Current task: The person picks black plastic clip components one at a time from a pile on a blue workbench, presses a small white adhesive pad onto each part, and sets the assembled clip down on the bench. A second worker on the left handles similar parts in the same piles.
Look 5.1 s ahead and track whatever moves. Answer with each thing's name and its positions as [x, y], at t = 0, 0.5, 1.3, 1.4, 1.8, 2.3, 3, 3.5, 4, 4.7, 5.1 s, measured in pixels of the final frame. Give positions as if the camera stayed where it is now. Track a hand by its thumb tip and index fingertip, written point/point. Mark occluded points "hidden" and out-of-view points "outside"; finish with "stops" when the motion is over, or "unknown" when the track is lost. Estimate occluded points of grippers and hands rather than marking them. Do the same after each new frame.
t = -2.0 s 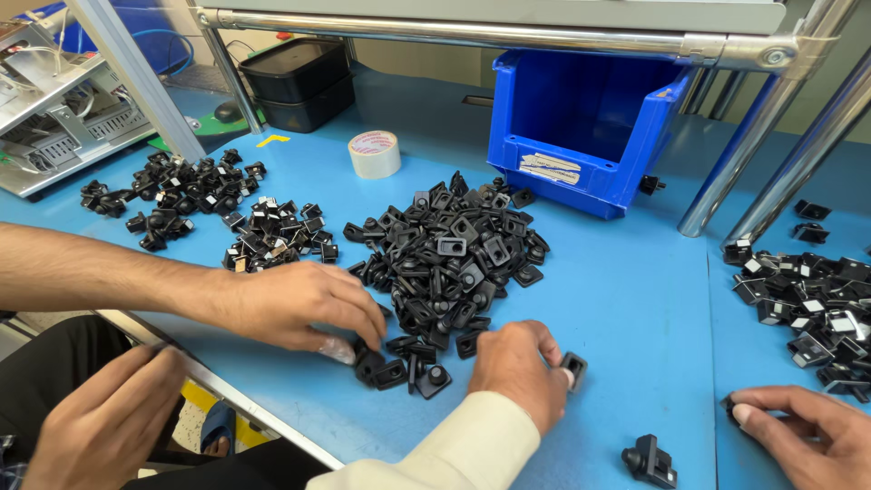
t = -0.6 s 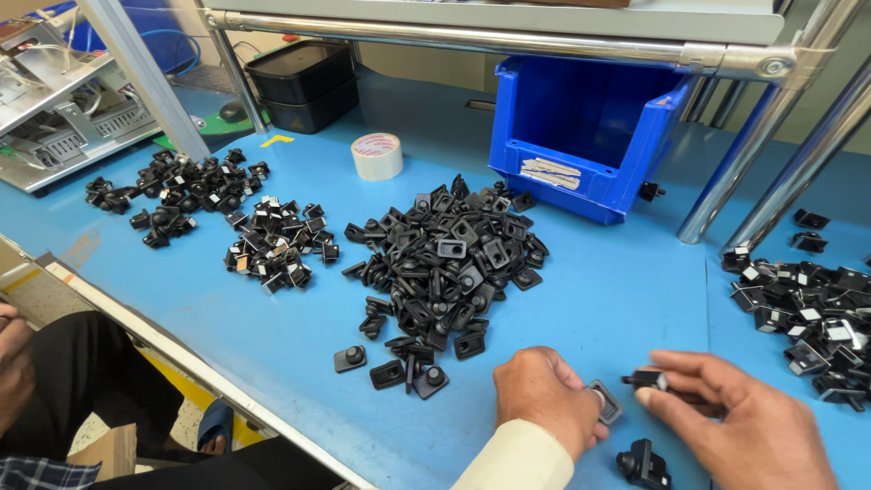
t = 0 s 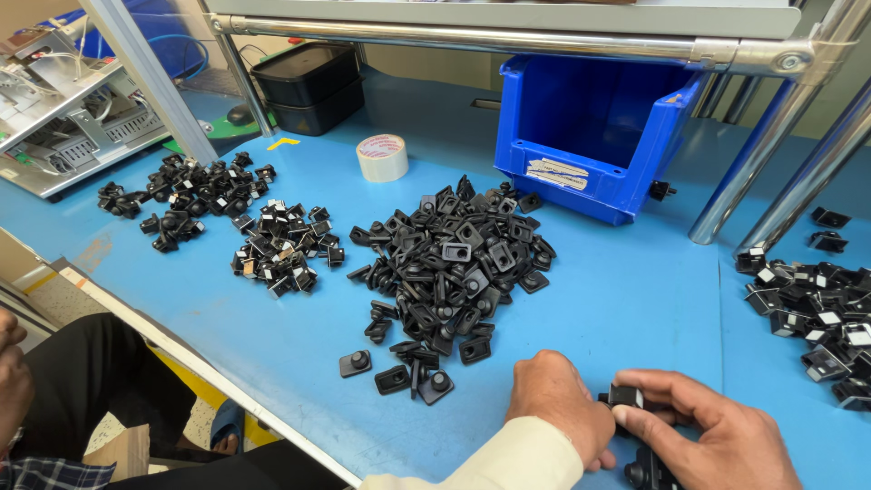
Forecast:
left hand: [606, 413]/[590, 417] [591, 393]/[588, 399] [634, 421]/[596, 437] [637, 420]/[595, 434] [635, 410]/[587, 420] [601, 396]/[597, 415] [635, 426]/[591, 444] [605, 410]/[588, 402] [602, 409]/[586, 402] [577, 415]/[581, 425] [599, 405]/[580, 408]
right hand: [623, 409]/[631, 382] [634, 420]/[640, 387] [642, 407]/[632, 385] [637, 402]/[621, 375] [638, 404]/[623, 376] [632, 405]/[623, 384] [631, 401]/[622, 380] [631, 401]/[623, 380] [624, 401]/[619, 387] [622, 419]/[610, 388] [615, 410]/[608, 387]

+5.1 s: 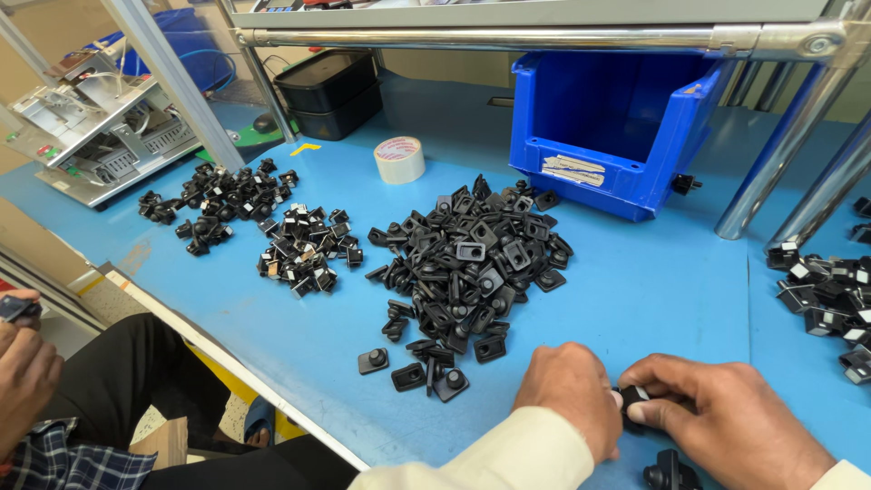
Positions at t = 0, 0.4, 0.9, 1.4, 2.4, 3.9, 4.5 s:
black rubber cap: [629, 412] [617, 394] [625, 386] [616, 369] [615, 366] [614, 351] hidden
black clip with white pad: [634, 397] [630, 387] [637, 381] [633, 367] [627, 366] [623, 352] [626, 352]
left hand: [622, 406]/[603, 409] [635, 412]/[611, 431] [634, 407]/[616, 418] [627, 393]/[615, 356] [639, 386]/[624, 405] [599, 340]/[606, 336] [604, 335]/[608, 341]
right hand: [640, 411]/[633, 388] [636, 391]/[628, 380] [641, 383]/[640, 372] [650, 380]/[640, 362] [647, 355]/[644, 360] [642, 356]/[641, 368] [650, 351]/[636, 365]

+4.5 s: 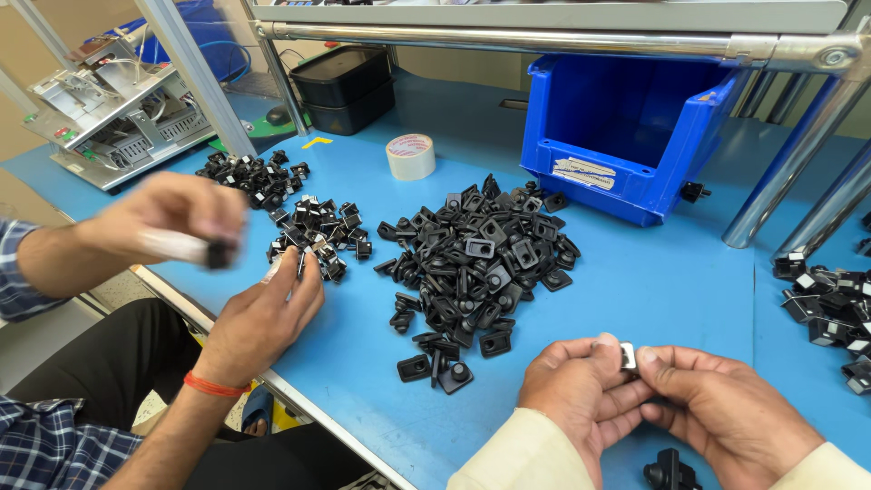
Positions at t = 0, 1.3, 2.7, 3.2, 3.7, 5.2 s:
black rubber cap: hidden hidden [606, 378] [611, 384] [616, 392] [664, 381]
black clip with white pad: [627, 357] [616, 369] [618, 386] [615, 386] [618, 394] [661, 386]
left hand: [607, 338]/[611, 345] [599, 356]/[600, 361] [616, 383]/[610, 368] [607, 379]/[602, 367] [608, 375]/[606, 373] [657, 382]/[653, 361]
right hand: [652, 357]/[637, 370] [626, 372]/[628, 383] [639, 386]/[644, 394] [643, 382]/[641, 392] [644, 401]/[656, 405] [728, 406]/[725, 405]

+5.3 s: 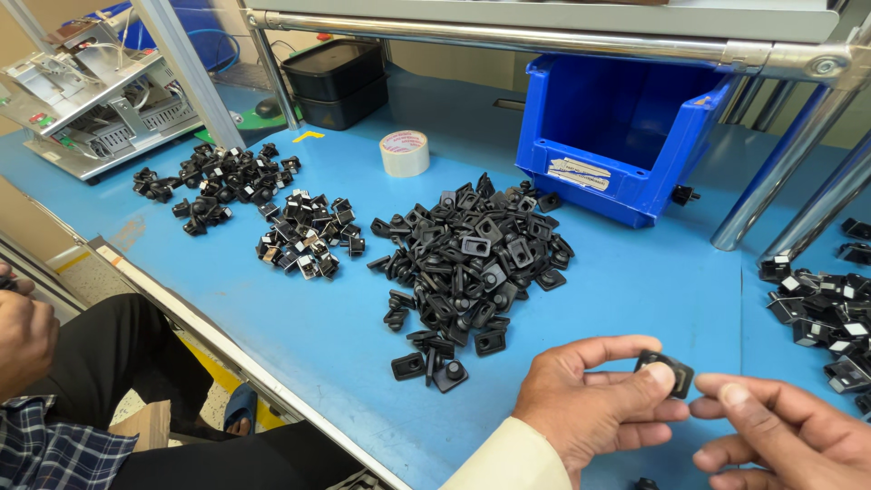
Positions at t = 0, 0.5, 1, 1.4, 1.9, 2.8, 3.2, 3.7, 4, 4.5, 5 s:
black rubber cap: [666, 373] [697, 368] [695, 383] [664, 355] [691, 374] [698, 382] [722, 408] [734, 423] [745, 424] [791, 405] [773, 396]
black clip with white pad: [663, 377] [693, 373] [690, 383] [671, 360] [680, 374] [686, 384] [710, 410] [721, 427] [731, 428] [781, 424] [755, 407]
left hand: [661, 375]/[657, 353] [696, 387]/[688, 340] [707, 416]/[699, 366] [660, 352]/[653, 339] [704, 384]/[679, 359] [730, 423]/[699, 374] [743, 445]/[702, 393] [754, 451]/[712, 416] [764, 457]/[721, 413] [828, 473]/[785, 368] [799, 440]/[755, 361]
right hand: [739, 402]/[719, 397] [755, 391]/[747, 377] [745, 395]/[741, 400] [760, 392]/[744, 402] [732, 389]/[717, 396] [744, 394]/[738, 397] [789, 408]/[775, 421] [795, 416]/[792, 411] [812, 431]/[795, 432] [836, 431]/[824, 427] [836, 432]/[820, 429]

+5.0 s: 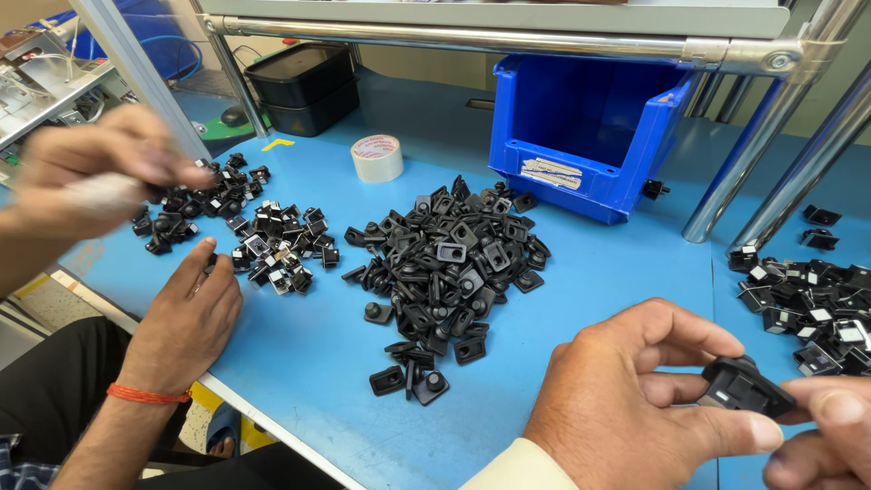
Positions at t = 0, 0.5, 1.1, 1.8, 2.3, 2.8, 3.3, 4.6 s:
black rubber cap: [749, 381] [741, 406] [690, 357] [635, 394] [634, 406] [627, 388] [636, 390] [662, 397]
black clip with white pad: [732, 393] [716, 406] [670, 366] [621, 398] [623, 411] [614, 393] [619, 393] [643, 398]
left hand: [774, 430]/[728, 352] [746, 449]/[730, 373] [699, 386]/[674, 331] [641, 424]/[618, 377] [633, 444]/[625, 385] [621, 419]/[612, 376] [635, 412]/[622, 378] [663, 430]/[659, 371]
right hand: [808, 411]/[793, 408] [767, 398]/[774, 398] [769, 411]/[751, 382] [672, 411]/[666, 396] [666, 411]/[663, 410] [656, 413]/[652, 384] [665, 412]/[667, 387] [691, 398]/[699, 396]

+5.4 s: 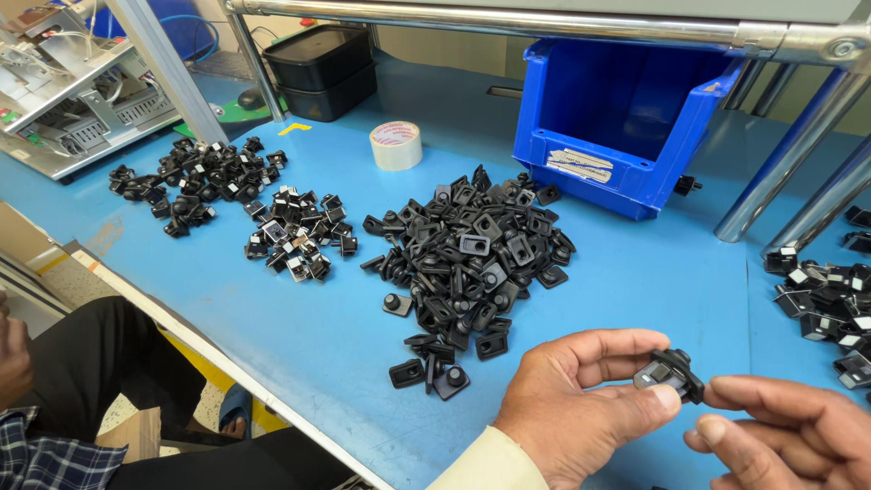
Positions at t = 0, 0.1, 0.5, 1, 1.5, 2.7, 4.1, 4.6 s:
black rubber cap: [679, 372] [687, 375] [686, 381] [680, 395] [679, 382] [691, 399] [677, 404] [651, 424]
black clip with white pad: [660, 378] [668, 382] [667, 392] [658, 395] [665, 387] [685, 402] [671, 408] [659, 439]
left hand: [673, 402]/[664, 347] [677, 408]/[671, 350] [679, 411]/[676, 356] [686, 423]/[675, 371] [699, 399]/[684, 382] [685, 377]/[671, 395] [695, 416]/[666, 403] [417, 375]/[412, 339]
right hand: [721, 425]/[739, 393] [718, 425]/[735, 396] [707, 424]/[732, 401] [716, 406]/[719, 406] [717, 416]/[713, 422] [746, 465]/[755, 474] [714, 429]/[704, 414] [715, 446]/[716, 428]

